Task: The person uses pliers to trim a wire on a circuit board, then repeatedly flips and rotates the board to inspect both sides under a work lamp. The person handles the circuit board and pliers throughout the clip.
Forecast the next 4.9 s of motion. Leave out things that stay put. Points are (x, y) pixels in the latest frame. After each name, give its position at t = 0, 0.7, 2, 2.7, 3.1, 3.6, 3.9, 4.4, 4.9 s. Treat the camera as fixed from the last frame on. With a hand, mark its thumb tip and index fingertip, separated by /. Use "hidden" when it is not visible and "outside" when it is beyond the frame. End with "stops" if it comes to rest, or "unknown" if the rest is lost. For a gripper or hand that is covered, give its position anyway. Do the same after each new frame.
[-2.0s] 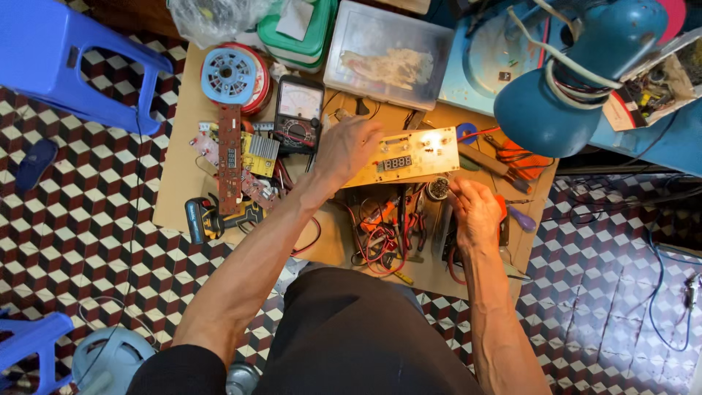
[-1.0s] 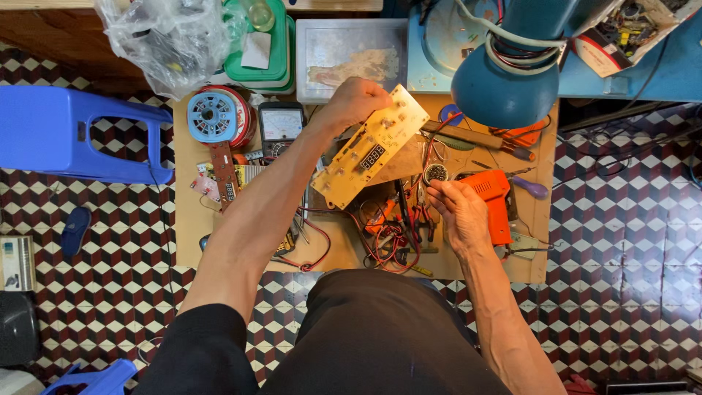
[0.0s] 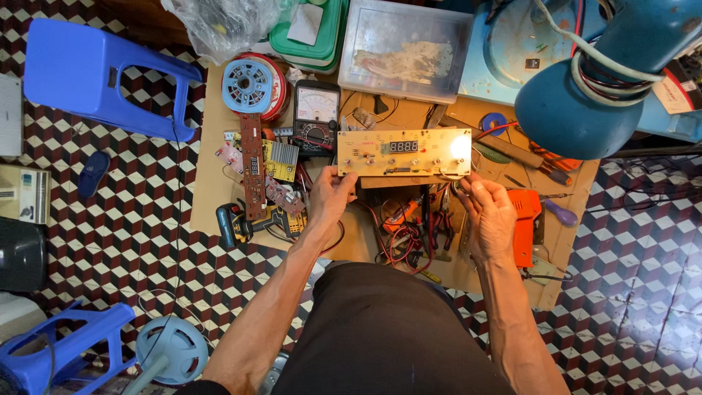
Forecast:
yellow and green circuit board with digit display: (404, 153) (423, 154) (437, 155) (437, 154) (449, 159) (455, 184) (451, 186) stops
left hand: (354, 175)/(348, 173) (370, 173)/(357, 168) (382, 169)/(371, 164) (383, 171)/(374, 166) (390, 171)/(377, 169) (388, 167)/(394, 158) (396, 163)/(395, 149) (389, 163)/(393, 148) (385, 166)/(392, 152)
right hand: (478, 185)/(476, 182) (490, 193)/(486, 189) (501, 194)/(497, 191) (501, 194)/(496, 191) (506, 195)/(502, 192) (530, 192)/(528, 190) (532, 190)/(529, 190) (538, 186)/(533, 184) (541, 187)/(536, 185)

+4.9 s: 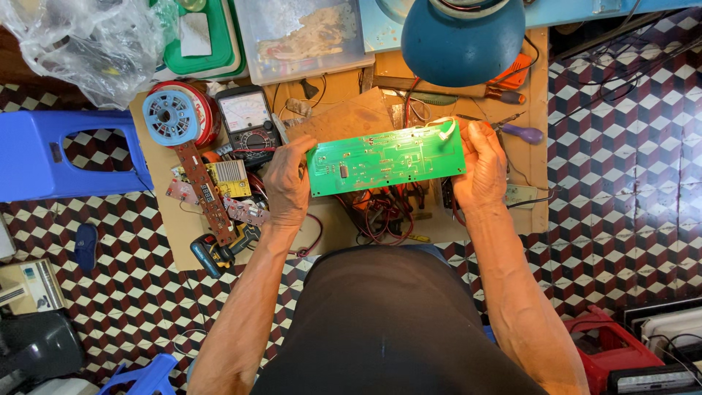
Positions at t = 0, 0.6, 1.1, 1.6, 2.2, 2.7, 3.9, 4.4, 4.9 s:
yellow and green circuit board with digit display: (386, 158) (399, 155) (416, 140) (421, 137) (419, 137) (418, 141) (423, 137) (409, 141) (423, 134)
left hand: (313, 157)/(311, 142) (326, 147)/(324, 133) (339, 134)/(341, 117) (349, 132)/(348, 112) (349, 132)/(347, 112) (340, 137)/(347, 116) (344, 151)/(354, 136) (327, 153)/(346, 133) (346, 145)/(363, 116)
right hand: (476, 125)/(470, 125) (489, 127)/(484, 125) (507, 108)/(495, 105) (509, 98)/(494, 94) (510, 100)/(492, 95) (505, 103)/(488, 99) (489, 134)/(481, 128) (481, 117)/(469, 111) (504, 105)/(488, 97)

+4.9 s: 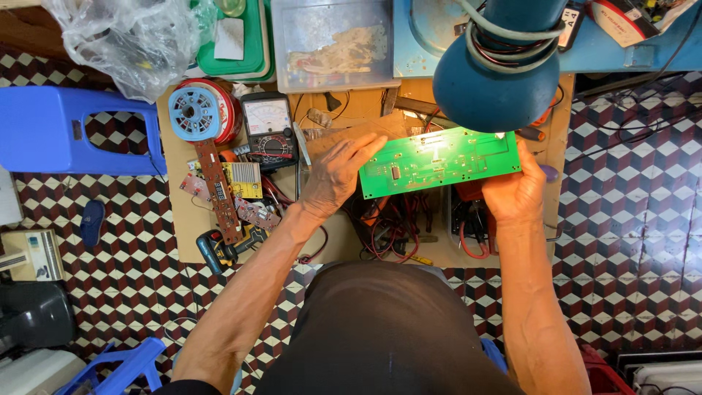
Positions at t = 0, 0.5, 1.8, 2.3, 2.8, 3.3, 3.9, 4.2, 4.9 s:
yellow and green circuit board with digit display: (439, 160) (447, 157) (436, 153) (433, 155) (426, 160) (409, 164) (394, 175) (387, 163) (388, 165)
left hand: (362, 163)/(383, 138) (380, 158)/(393, 128) (427, 190)/(443, 143) (422, 190)/(443, 142) (417, 195)/(434, 148) (404, 195)/(409, 137) (384, 167)/(385, 173) (375, 148)/(376, 149) (377, 145)/(379, 149)
right hand: (523, 140)/(507, 130) (531, 144)/(519, 135) (528, 139)/(523, 134) (523, 140)/(519, 137) (512, 142)/(505, 135) (495, 146)/(492, 143) (482, 146)/(480, 145) (477, 146)/(476, 145) (478, 151)/(476, 149)

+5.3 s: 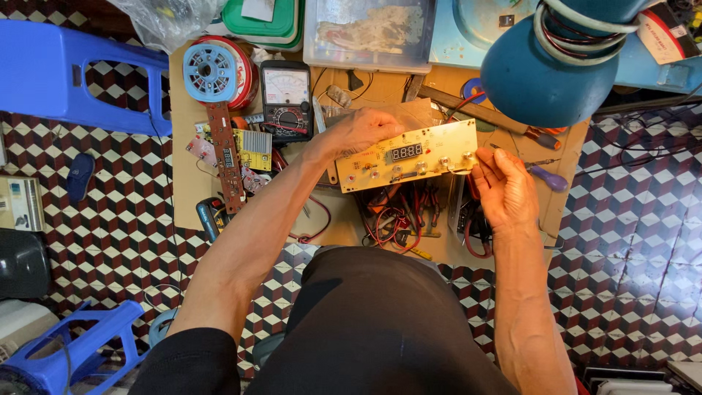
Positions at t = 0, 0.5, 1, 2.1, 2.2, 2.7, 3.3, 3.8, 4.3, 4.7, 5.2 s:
yellow and green circuit board with digit display: (406, 156) (407, 156) (407, 156) (408, 157) (408, 158) (418, 152) (445, 156) (461, 156) (473, 151) (470, 135) (475, 128)
left hand: (401, 130)/(398, 134) (401, 131)/(397, 135) (401, 131)/(398, 136) (392, 136)/(392, 130) (379, 150)/(388, 131) (388, 155)/(379, 139) (401, 162)/(408, 152) (423, 158)/(429, 154) (432, 152)/(444, 143) (426, 136)/(425, 100) (453, 113)/(450, 98)
right hand: (501, 154)/(501, 153) (500, 156)/(500, 154) (501, 156)/(499, 154) (491, 159)/(491, 157) (491, 159)/(491, 157) (501, 160)/(500, 157) (552, 158)/(545, 157) (569, 171)/(561, 169) (573, 142)/(566, 143) (587, 128)/(584, 129) (588, 116)/(587, 119)

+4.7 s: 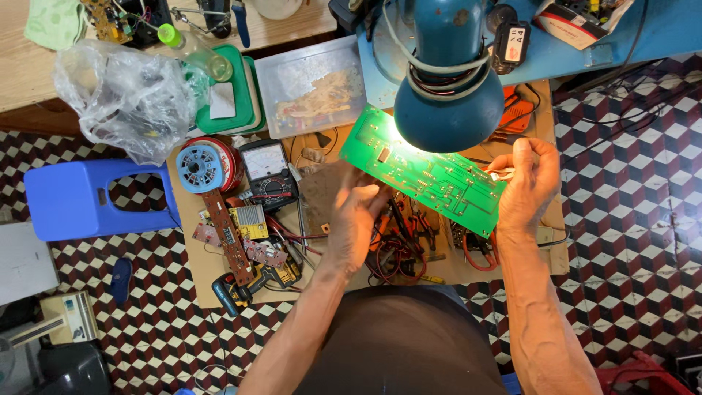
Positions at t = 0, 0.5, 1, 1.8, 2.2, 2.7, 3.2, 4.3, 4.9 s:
yellow and green circuit board with digit display: (424, 171) (421, 167) (419, 171) (415, 175) (413, 175) (410, 178) (410, 178) stops
left hand: (371, 190)/(368, 157) (391, 164)/(390, 150) (394, 167)/(391, 153) (389, 170)/(387, 156) (386, 174)/(384, 163) (384, 176)/(381, 163) (386, 176)/(384, 165) (382, 181)/(385, 171) (378, 180)/(381, 179)
right hand: (522, 141)/(523, 141) (520, 130)/(523, 132) (515, 133)/(520, 132) (504, 133)/(505, 133) (503, 134)/(502, 135) (495, 140)/(495, 136) (493, 139)/(495, 136) (498, 140)/(502, 138) (498, 139)/(499, 142)

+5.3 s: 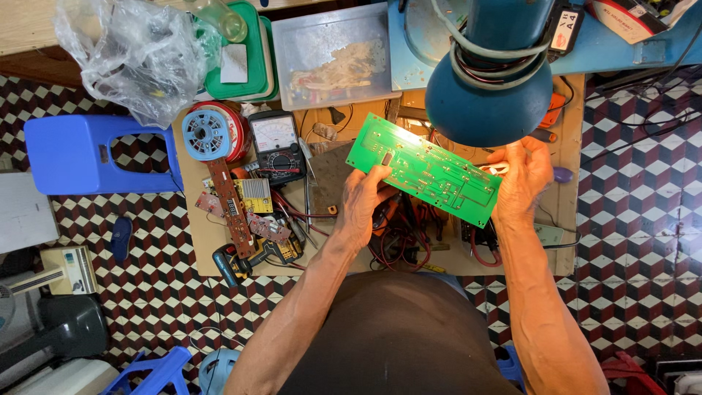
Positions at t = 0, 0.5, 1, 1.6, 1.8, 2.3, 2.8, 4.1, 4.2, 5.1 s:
yellow and green circuit board with digit display: (424, 170) (418, 171) (404, 171) (412, 176) (428, 178) (455, 167) (451, 163) (442, 162) (444, 163) (452, 185)
left hand: (385, 169)/(390, 169) (379, 168)/(385, 163) (358, 173)/(365, 169) (373, 192)/(379, 185) (391, 198)/(399, 192) (417, 199)/(423, 193) (409, 194)/(415, 185) (420, 214)/(406, 182) (416, 206)/(408, 171) (428, 206)/(434, 204)
right hand: (512, 138)/(513, 141) (508, 135)/(507, 138) (521, 153)/(519, 151) (498, 220)/(498, 214) (495, 217)/(493, 210) (477, 201)/(471, 194) (480, 189)/(475, 188) (471, 180)/(467, 179) (471, 181)/(467, 179) (508, 188)/(503, 185)

